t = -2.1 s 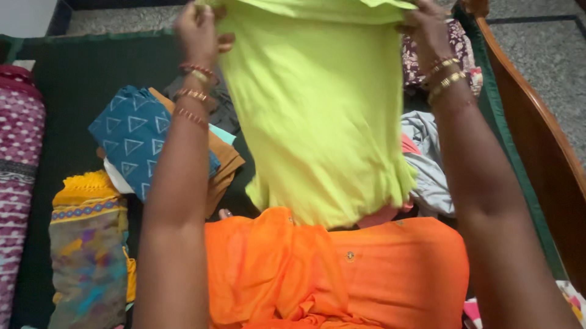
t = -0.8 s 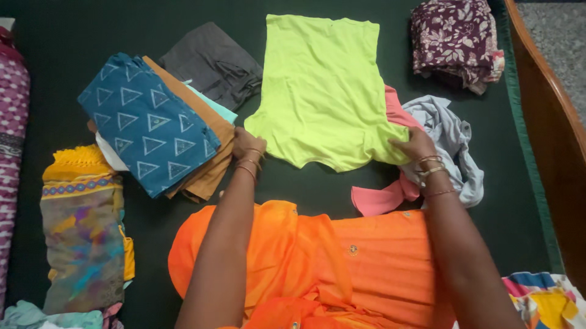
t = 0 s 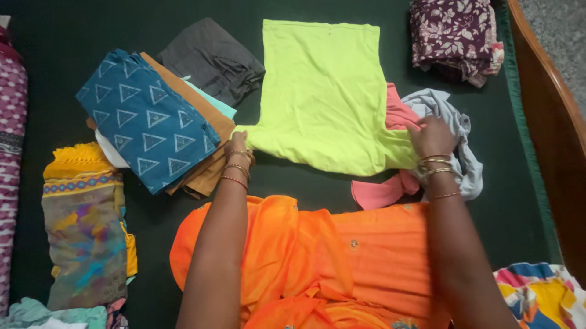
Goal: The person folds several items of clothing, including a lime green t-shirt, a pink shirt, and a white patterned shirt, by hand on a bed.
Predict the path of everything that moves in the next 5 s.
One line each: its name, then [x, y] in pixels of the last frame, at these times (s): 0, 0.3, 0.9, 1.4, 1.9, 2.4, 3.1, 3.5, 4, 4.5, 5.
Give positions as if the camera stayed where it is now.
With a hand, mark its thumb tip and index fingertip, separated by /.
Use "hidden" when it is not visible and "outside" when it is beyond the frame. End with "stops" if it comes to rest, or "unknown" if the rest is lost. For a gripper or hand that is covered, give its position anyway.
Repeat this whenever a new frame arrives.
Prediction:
lime green t-shirt: [322, 99] [325, 98] [323, 98] [329, 104] [327, 109] [329, 107] [347, 105] [349, 105] [346, 107] [346, 106] [345, 113]
left hand: [244, 132]/[247, 139] [269, 145]/[267, 151] [286, 137]/[281, 135] [289, 159]/[285, 162] [264, 142]/[269, 149] [242, 155]/[244, 151] [333, 172]/[343, 166] [327, 170]/[332, 150] [301, 182]/[291, 176] [302, 176]/[297, 180] [297, 189]/[288, 189]
right hand: [407, 125]/[419, 125] [365, 176]/[376, 172] [371, 148]/[375, 149] [374, 169]/[384, 170] [396, 147]/[401, 146] [418, 150]/[424, 154] [412, 150]/[420, 150] [409, 148]/[419, 149] [421, 154]/[427, 149] [355, 166]/[361, 164] [351, 189]/[354, 187]

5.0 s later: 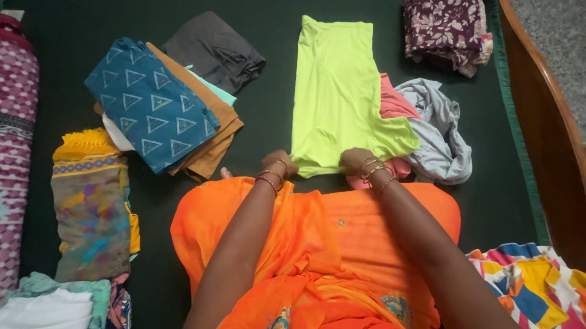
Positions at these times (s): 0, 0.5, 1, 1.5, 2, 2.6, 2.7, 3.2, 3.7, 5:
lime green t-shirt: [337, 97] [329, 96] [327, 103] [318, 103] [321, 99] [331, 93] [332, 95] [327, 95] [325, 101] [319, 94]
left hand: [293, 168]/[285, 169] [307, 136]/[303, 133] [312, 139]/[301, 129] [311, 143]/[300, 123] [313, 142]/[302, 124] [332, 160]/[324, 148] [343, 168]/[338, 153] [353, 151]/[340, 124] [331, 138]/[338, 121] [315, 146]/[307, 136]
right hand: [345, 169]/[347, 167] [332, 103]/[339, 107] [329, 54]/[333, 59] [298, 47]/[295, 25] [292, 46]/[293, 20] [402, 130]/[418, 125] [395, 134]/[413, 124] [350, 138]/[352, 130] [350, 66]/[361, 65] [353, 158]/[353, 155]

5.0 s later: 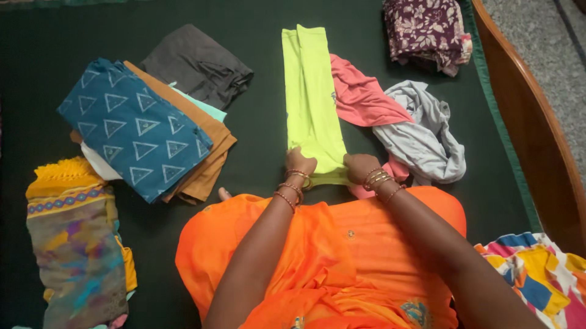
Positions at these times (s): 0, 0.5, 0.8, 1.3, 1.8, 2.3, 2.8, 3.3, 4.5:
lime green t-shirt: [311, 105] [311, 105] [312, 104] [311, 107] [311, 106] [313, 164] [301, 131] [299, 124] [312, 134]
left hand: [310, 158]/[301, 148] [306, 153]/[294, 144] [316, 156]/[311, 142] [297, 147]/[294, 138] [303, 165]/[292, 140] [312, 217]/[302, 219] [266, 129]/[260, 120] [289, 162]/[272, 154] [282, 142]/[293, 157]
right hand: [349, 169]/[349, 166] [334, 161]/[336, 156] [325, 186]/[318, 174] [348, 159]/[356, 158] [337, 167]/[347, 165] [368, 206]/[385, 207] [349, 120]/[340, 122] [321, 157]/[325, 154] [324, 148]/[322, 155]

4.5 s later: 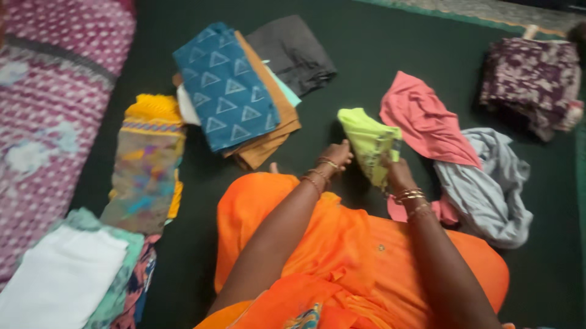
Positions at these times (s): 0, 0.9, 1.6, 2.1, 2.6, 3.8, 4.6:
lime green t-shirt: [372, 144] outside [294, 49] stops
pink long-sleeved shirt: [425, 121] [425, 121] [425, 121] [418, 113] [380, 151] [354, 147] [424, 90]
pale grey-white patterned shirt: [487, 187] [487, 187] [487, 187] [493, 176] [407, 202] [555, 219] [555, 219]
left hand: [345, 140]/[350, 157] [335, 116]/[336, 123] [336, 113]/[328, 111] [352, 137]/[347, 145] [377, 139]/[388, 132] [365, 142]/[376, 149] [328, 87]/[324, 91]
right hand: [383, 156]/[379, 163] [365, 7]/[367, 2] [357, 124]/[359, 105] [453, 138]/[457, 134] [428, 160]/[430, 150] [451, 170]/[464, 143] [581, 78]/[578, 66]

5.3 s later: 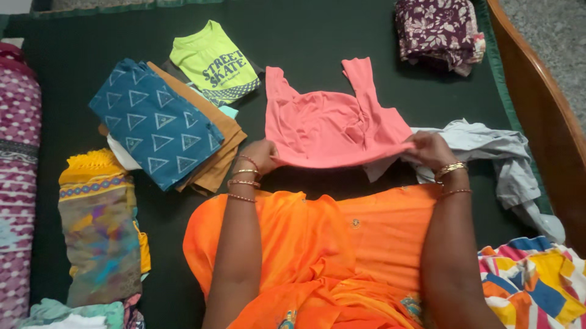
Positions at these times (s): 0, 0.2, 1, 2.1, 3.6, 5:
pink long-sleeved shirt: [330, 126] [335, 112] [329, 121] [336, 145] [312, 134] [322, 144]
left hand: [279, 161]/[273, 160] [267, 131]/[267, 130] [257, 132]/[273, 129] [261, 143]/[283, 132] [255, 115]/[265, 112] [301, 134]/[299, 144]
right hand: [401, 152]/[404, 147] [424, 125]/[427, 126] [411, 128]/[398, 118] [404, 81]/[404, 81] [396, 150]/[397, 139] [396, 129]/[401, 127]

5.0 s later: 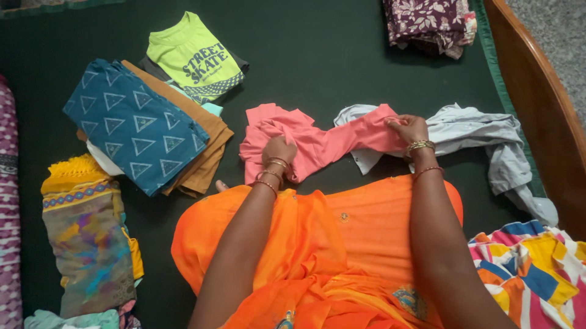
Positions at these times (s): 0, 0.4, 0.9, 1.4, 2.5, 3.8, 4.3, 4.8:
pink long-sleeved shirt: [311, 142] [314, 124] [304, 134] [315, 144] [387, 134] [279, 111] [275, 112] [282, 111]
pale grey-white patterned shirt: [469, 133] [469, 133] [469, 133] [469, 133] [469, 133] [442, 138] [465, 134] [468, 143]
left hand: [289, 133]/[288, 143] [270, 116]/[271, 122] [295, 128]/[293, 118] [350, 177]/[356, 154] [258, 131]/[255, 124] [178, 116]/[176, 107] [197, 110]/[192, 104] [276, 152]/[271, 143]
right hand: [388, 122]/[394, 119] [424, 103]/[420, 102] [379, 116]/[382, 111] [357, 122]/[357, 127] [436, 102]/[430, 101] [370, 128]/[377, 116] [378, 124]/[393, 114] [324, 142]/[329, 144]

